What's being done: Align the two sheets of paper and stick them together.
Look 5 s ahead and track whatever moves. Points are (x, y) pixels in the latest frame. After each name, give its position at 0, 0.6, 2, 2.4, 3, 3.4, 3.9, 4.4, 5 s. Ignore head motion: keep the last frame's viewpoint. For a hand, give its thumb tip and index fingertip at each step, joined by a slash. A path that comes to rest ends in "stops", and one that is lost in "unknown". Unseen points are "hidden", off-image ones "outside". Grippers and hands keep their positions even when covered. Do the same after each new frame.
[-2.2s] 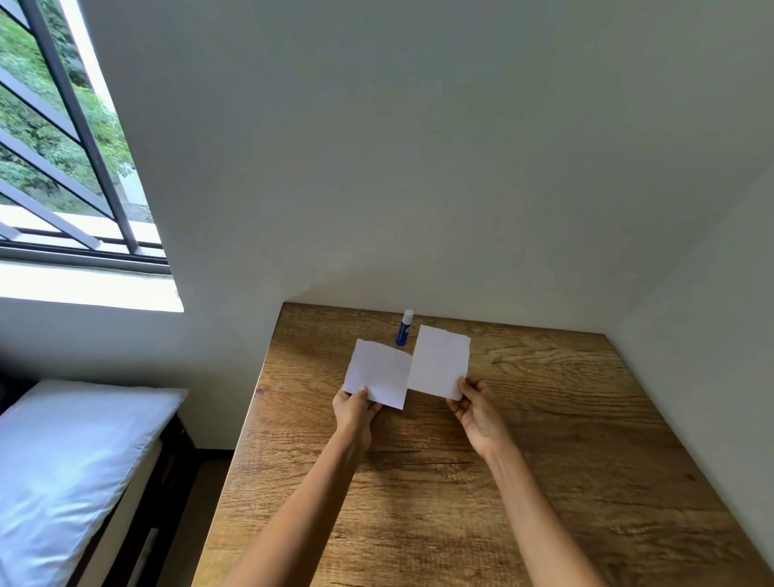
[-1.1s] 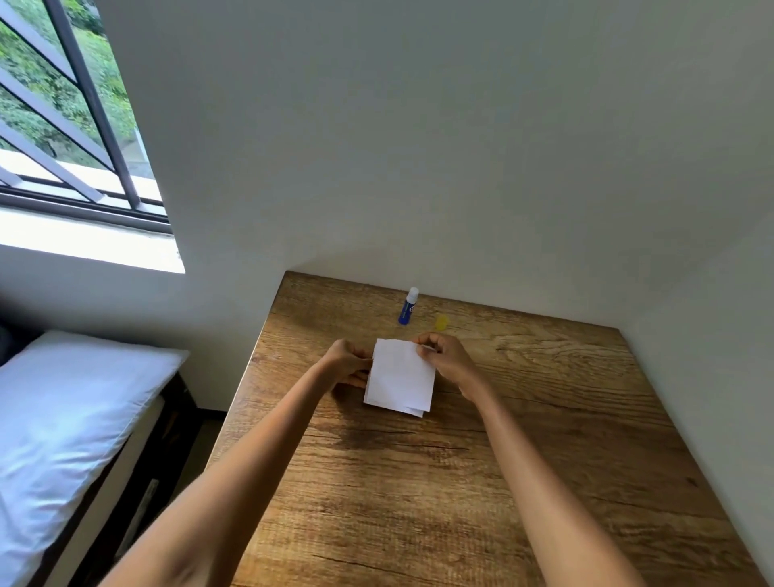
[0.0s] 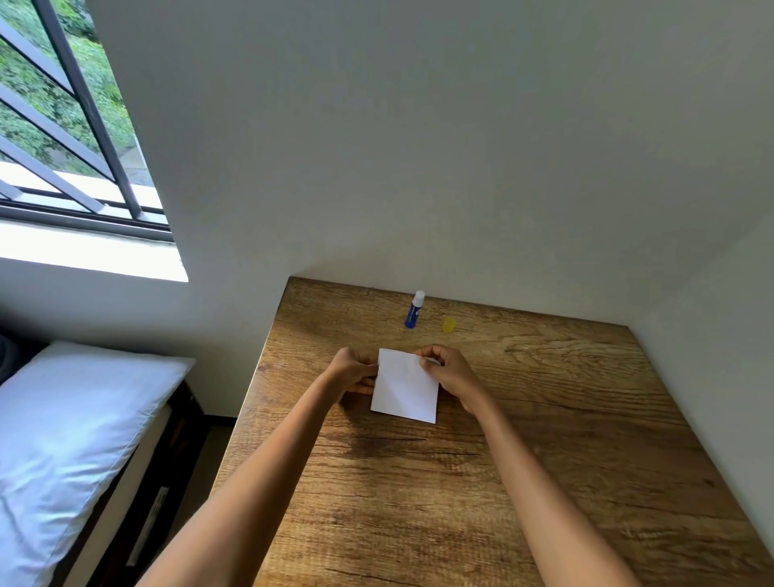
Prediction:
white paper sheet: (406, 385) (403, 384) (401, 377) (398, 375) (400, 387) (404, 380) (413, 374) (402, 369) (397, 369)
white paper sheet: hidden hidden (400, 374) (397, 373) (398, 377) (401, 370) (383, 364) (394, 370) hidden
left hand: (380, 366)/(383, 368) (380, 361)/(377, 367) (377, 364)/(378, 362) (373, 352)/(369, 354) (376, 347)/(373, 352) (379, 331)/(378, 348) (371, 338)/(369, 342) stops
right hand: (420, 357)/(413, 356) (418, 357)/(410, 357) (423, 367)/(426, 368) (422, 367)/(428, 370) (427, 377)/(428, 375) (429, 369)/(432, 368) (437, 362)/(432, 362) (425, 356)/(422, 351) (421, 356)/(418, 353)

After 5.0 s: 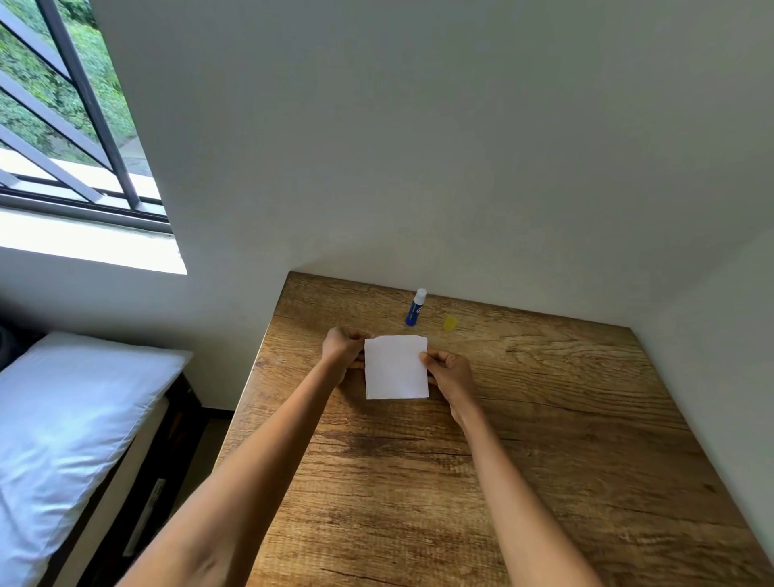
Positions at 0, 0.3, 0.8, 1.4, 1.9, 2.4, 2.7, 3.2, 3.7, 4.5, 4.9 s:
white paper sheet: (397, 367) (395, 367) (394, 368) (395, 365) (394, 362) (393, 363) (393, 363) (390, 358) (393, 349) (401, 355) (394, 341)
left hand: (371, 338)/(373, 340) (371, 338)/(372, 340) (362, 326)/(363, 340) (369, 343)/(363, 332) (369, 346)/(363, 332) (368, 349)/(364, 334) (366, 348)/(363, 333) (362, 345)/(356, 332) (384, 370)/(368, 362) (390, 380)/(382, 369) (408, 380)/(406, 385)
right hand: (421, 354)/(419, 352) (420, 356)/(418, 352) (420, 356)/(419, 352) (419, 353)/(418, 351) (420, 352)/(420, 351) (416, 350)/(417, 353) (414, 348)/(420, 348) (407, 356)/(411, 362) (412, 355)/(416, 362) (424, 369)/(423, 375) (404, 369)/(401, 377)

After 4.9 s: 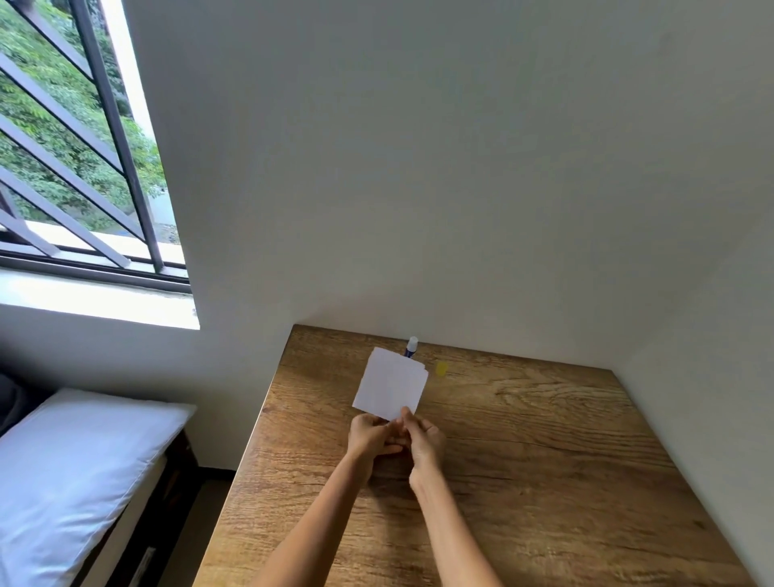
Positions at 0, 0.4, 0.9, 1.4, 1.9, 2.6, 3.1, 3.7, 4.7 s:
white paper sheet: (389, 385) (403, 407) (403, 400) (405, 416) (409, 426) (396, 411) (395, 407) (387, 427) hidden
left hand: (403, 420)/(402, 426) (405, 441)/(399, 437) (406, 432)/(402, 434) (370, 403)/(371, 405) (376, 404)/(378, 407) (389, 370)/(387, 373) (372, 372)/(372, 380) (364, 392)/(363, 399) (380, 395)/(388, 403)
right hand: (400, 410)/(396, 419) (432, 393)/(433, 393) (426, 398)/(427, 399) (428, 392)/(439, 379) (407, 394)/(424, 399) (410, 401)/(420, 410) (396, 398)/(401, 393) (414, 390)/(407, 419) (412, 408)/(413, 406)

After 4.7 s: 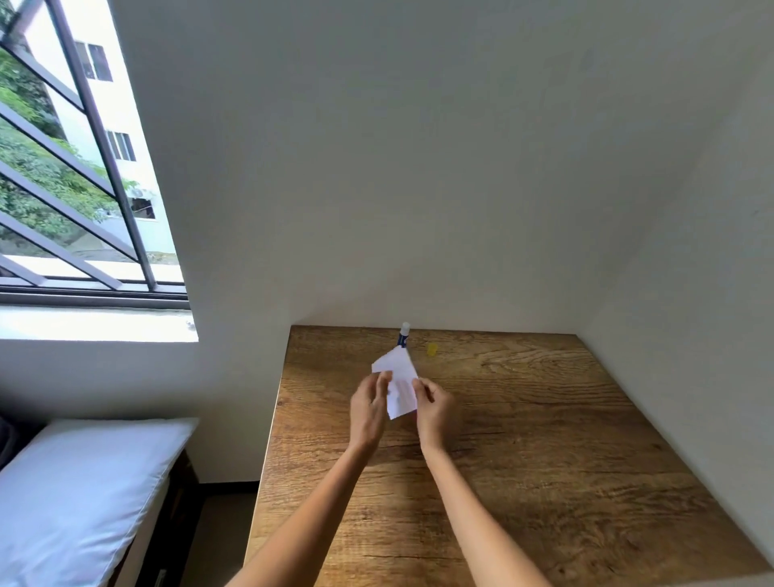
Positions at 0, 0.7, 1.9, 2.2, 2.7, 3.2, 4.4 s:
white paper sheet: hidden hidden hidden hidden (411, 390) (412, 392) (477, 357)
left hand: (387, 372)/(393, 379) (378, 387)/(382, 390) (366, 374)/(376, 381) (360, 359)/(385, 371) (396, 377)/(389, 368) (400, 385)/(394, 389) (455, 378)/(450, 378)
right hand: (415, 380)/(415, 379) (416, 389)/(410, 393) (416, 363)/(410, 382) (374, 374)/(381, 368) (421, 374)/(416, 379) (424, 365)/(423, 380) (499, 379)/(493, 382)

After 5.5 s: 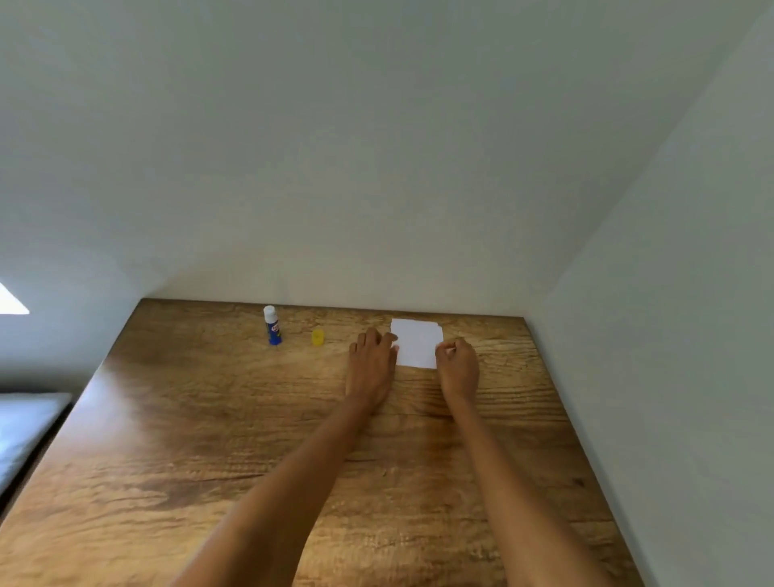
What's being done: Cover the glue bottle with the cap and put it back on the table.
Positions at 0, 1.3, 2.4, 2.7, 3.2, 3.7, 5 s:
blue glue stick: (272, 326) (240, 305) (155, 277) (175, 261) (212, 263) (227, 250) (247, 262)
left hand: (391, 345)/(392, 334) (251, 307)/(252, 309) (165, 277)/(182, 279) (182, 258)/(192, 261) (220, 263)/(227, 263) (235, 245)/(238, 245) (250, 252)/(260, 251)
right hand: (441, 346)/(439, 349) (243, 335)/(240, 330) (155, 317)/(159, 312) (173, 294)/(181, 297) (208, 292)/(223, 288) (219, 271)/(229, 261) (232, 285)/(260, 286)

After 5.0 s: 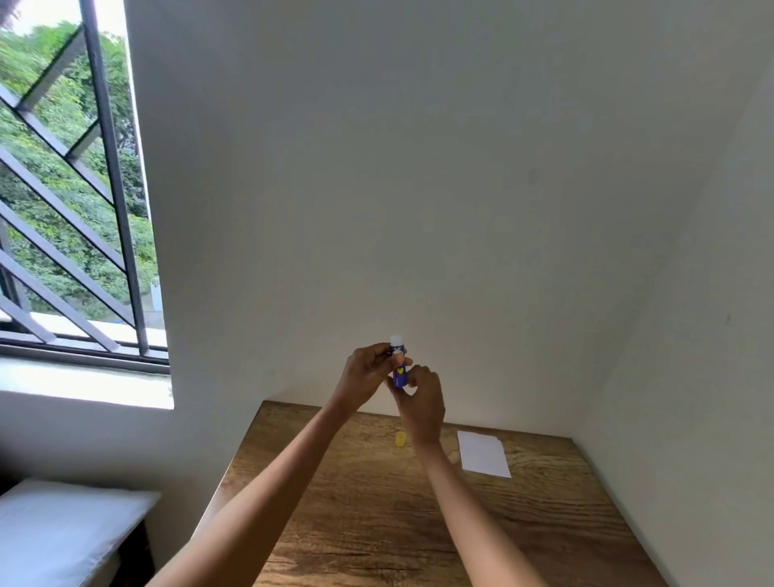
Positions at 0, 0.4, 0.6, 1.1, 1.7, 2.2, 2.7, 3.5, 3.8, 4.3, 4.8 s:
blue glue stick: (398, 363) (388, 355) (385, 358) (357, 362) (334, 383) (365, 389) (381, 397) (381, 419) (391, 420) (404, 421) (415, 426)
yellow glue cap: (400, 438) (400, 438) (400, 438) hidden hidden hidden hidden (407, 431) (413, 400) (413, 407) (416, 413)
left hand: (403, 357)/(406, 357) (390, 352)/(395, 352) (389, 352)/(392, 356) (365, 358)/(368, 356) (340, 384)/(345, 382) (368, 395)/(371, 386) (387, 397)/(389, 388) (387, 424)/(385, 413) (396, 426)/(395, 413) (411, 422)/(412, 416) (419, 422)/(416, 415)
right hand: (383, 379)/(399, 381) (379, 372)/(386, 374) (368, 369)/(385, 377) (349, 379)/(356, 378) (327, 403)/(320, 400) (358, 406)/(361, 408) (377, 414)/(383, 418) (400, 434)/(404, 431) (409, 400)/(408, 390) (409, 409)/(411, 401) (421, 438)/(423, 415)

